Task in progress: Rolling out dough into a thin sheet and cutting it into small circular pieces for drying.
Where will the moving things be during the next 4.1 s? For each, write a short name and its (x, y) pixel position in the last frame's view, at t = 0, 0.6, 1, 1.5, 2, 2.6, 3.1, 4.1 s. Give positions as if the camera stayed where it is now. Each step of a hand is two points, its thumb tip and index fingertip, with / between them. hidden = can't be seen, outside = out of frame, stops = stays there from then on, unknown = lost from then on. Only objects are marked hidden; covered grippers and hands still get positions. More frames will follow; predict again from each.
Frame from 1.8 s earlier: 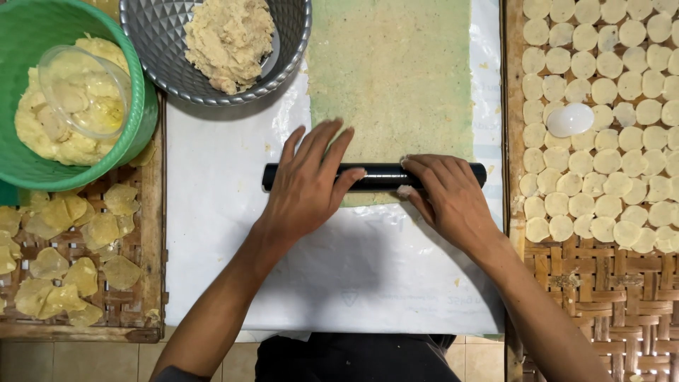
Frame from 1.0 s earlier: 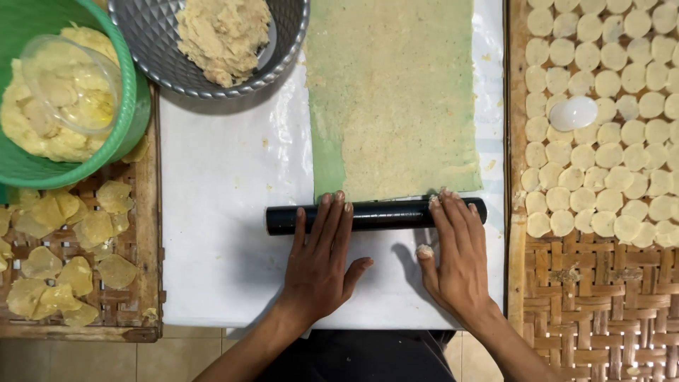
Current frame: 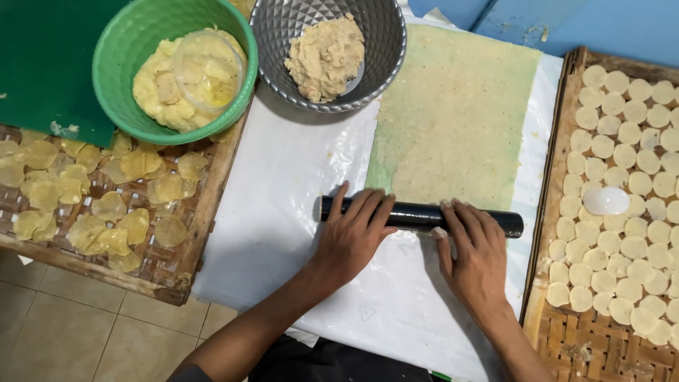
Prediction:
black rolling pin: (421, 216) (423, 207) (416, 202) (423, 193) (416, 191) (417, 190) (422, 197) (401, 212)
small pinch of beige dough: hidden hidden hidden hidden hidden hidden (349, 61) (426, 149)
left hand: (398, 226)/(392, 196) (415, 223)/(395, 164) (408, 195)/(393, 159) (404, 174)/(399, 154) (397, 165)/(394, 154) (398, 164)/(392, 154) (402, 171)/(394, 163) (395, 222)/(386, 210)
right hand: (434, 231)/(442, 206) (427, 213)/(446, 172) (408, 208)/(426, 175) (316, 84)/(357, 49) (358, 50)/(378, 26) (347, 73)/(362, 59) (340, 73)/(353, 63) (432, 151)/(430, 140)

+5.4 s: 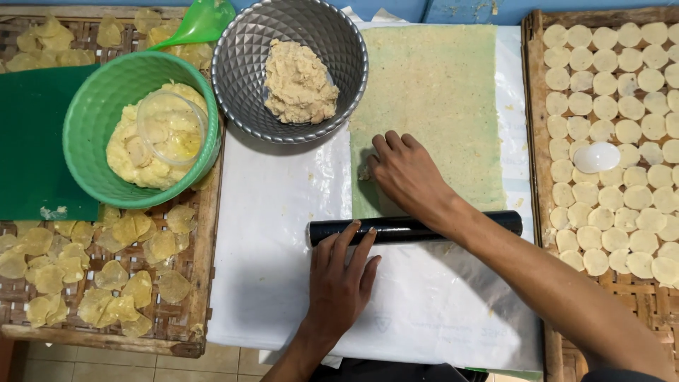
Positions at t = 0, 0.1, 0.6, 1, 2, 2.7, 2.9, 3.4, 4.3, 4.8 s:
black rolling pin: (415, 228) (414, 229) (411, 210) (410, 219) (391, 200) (390, 190) (391, 191) (390, 195) (394, 232) (404, 273)
green sheet covered with thin dough: (426, 127) (426, 127) (426, 127) (430, 126) (425, 156) (419, 157) stops
left hand: (377, 255)/(373, 232) (376, 256)/(373, 233) (379, 235)/(368, 210) (375, 238)/(374, 213) (347, 226)/(340, 200) (362, 199)/(343, 159) (365, 207)/(342, 164) (368, 212)/(342, 168) (376, 253)/(345, 207) (366, 303)/(351, 281)
right hand: (378, 164)/(385, 166) (378, 160)/(376, 154) (398, 164)/(384, 148) (399, 52)/(370, 26) (415, 93)/(390, 65) (397, 154)/(403, 124) (401, 159)/(408, 120) (402, 166)/(416, 122) (407, 222)/(418, 173) (430, 304)/(442, 257)

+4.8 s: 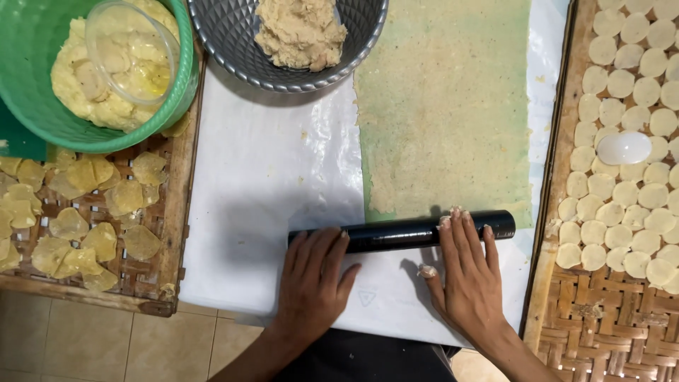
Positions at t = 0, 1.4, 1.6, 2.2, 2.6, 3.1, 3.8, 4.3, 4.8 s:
black rolling pin: (402, 235) (408, 165) (404, 154) (410, 191) (401, 159) (418, 218) (411, 143) (433, 191) (422, 227)
left hand: (359, 261)/(346, 238) (384, 159)/(343, 111) (366, 131)/(333, 89) (384, 219)/(347, 168) (358, 135)/(331, 98) (385, 276)/(365, 250) (359, 170)/(352, 137) (389, 219)/(356, 168) (370, 260)/(362, 230)
right hand: (423, 267)/(444, 221) (396, 139)/(409, 89) (391, 109)/(415, 55) (405, 202)/(413, 153) (385, 117)/(408, 60) (432, 267)/(454, 215) (396, 85)/(415, 46) (409, 203)/(429, 147) (418, 261)/(451, 216)

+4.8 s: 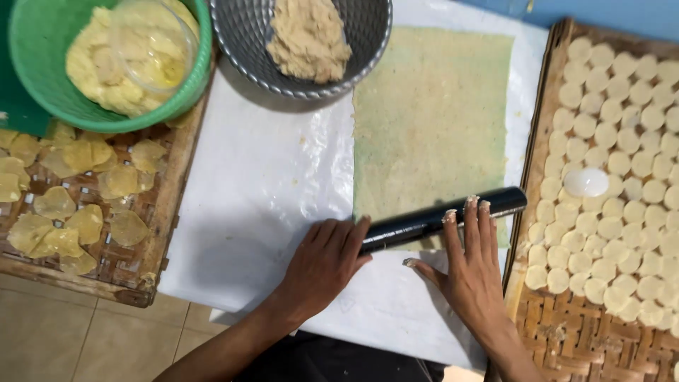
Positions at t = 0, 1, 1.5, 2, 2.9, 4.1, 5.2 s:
black rolling pin: (420, 225) (415, 111) (415, 107) (415, 113) (435, 110) (438, 143) (421, 163)
small pinch of beige dough: hidden hidden hidden (350, 24) (379, 186) (377, 182) hidden
left hand: (369, 254)/(368, 218) (378, 141)/(366, 106) (380, 135)/(366, 103) (379, 139)/(362, 103) (393, 139)/(371, 105) (381, 173)/(375, 136) (367, 175)/(348, 132)
right hand: (412, 263)/(448, 214) (358, 61)/(370, 59) (336, 61)/(353, 57) (353, 23)/(352, 25) (383, 196)/(377, 188) (423, 193)/(421, 165) (404, 145)/(419, 110)

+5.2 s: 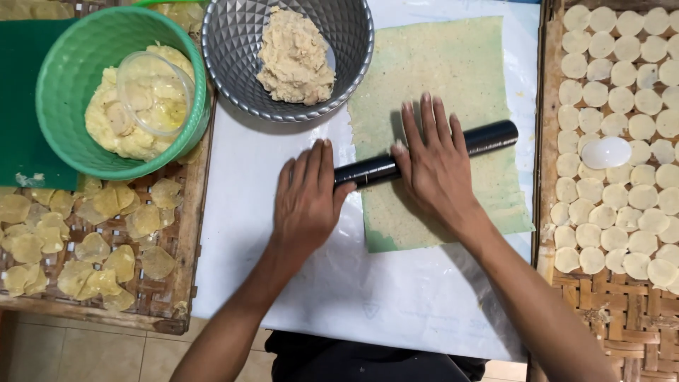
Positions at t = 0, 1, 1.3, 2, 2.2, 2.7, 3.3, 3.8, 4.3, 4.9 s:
black rolling pin: (412, 161) (403, 167) (405, 168) (413, 218) (414, 238) (414, 227) (402, 179) (406, 143) (397, 147) (397, 138)
left hand: (357, 184)/(331, 142) (340, 174)/(330, 159) (350, 154)/(330, 124) (378, 278)/(348, 234) (363, 297)/(353, 280) (345, 254)/(334, 237) (346, 204)/(337, 172) (344, 195)/(333, 170) (345, 184)/(334, 165) (338, 185)/(328, 162)
right hand: (392, 145)/(403, 106) (388, 145)/(421, 97) (387, 116)/(416, 69) (404, 240)/(421, 193) (411, 283)/(426, 234) (409, 245)/(414, 215) (401, 146)/(414, 124) (391, 188)/(392, 169) (370, 197)/(365, 190) (372, 216)/(371, 213)

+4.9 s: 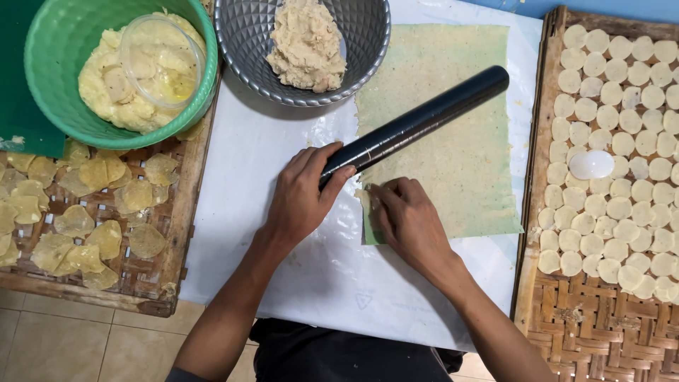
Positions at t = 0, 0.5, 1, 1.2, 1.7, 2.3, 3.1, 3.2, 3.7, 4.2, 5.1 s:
black rolling pin: (412, 126) (420, 169) (409, 134) (408, 126) (420, 164) (436, 216) (433, 160) (434, 157) (434, 160) (434, 155) (438, 164)
left hand: (351, 167)/(342, 144) (375, 212)/(357, 184) (353, 181)/(342, 156) (344, 168)/(335, 134) (357, 183)/(356, 158) (370, 240)/(379, 212) (373, 153)/(375, 126) (374, 152)/(376, 124) (374, 148)/(374, 123) (375, 146)/(375, 123) (377, 153)/(372, 130)
right hand: (377, 201)/(375, 199) (392, 215)/(397, 193) (374, 100)/(393, 58) (415, 70)/(422, 42) (419, 117)/(443, 84) (425, 239)/(448, 195) (332, 77)/(370, 49) (317, 77)/(365, 45) (329, 59)/(359, 44) (369, 29)/(368, 0) (334, 46)/(345, 30)

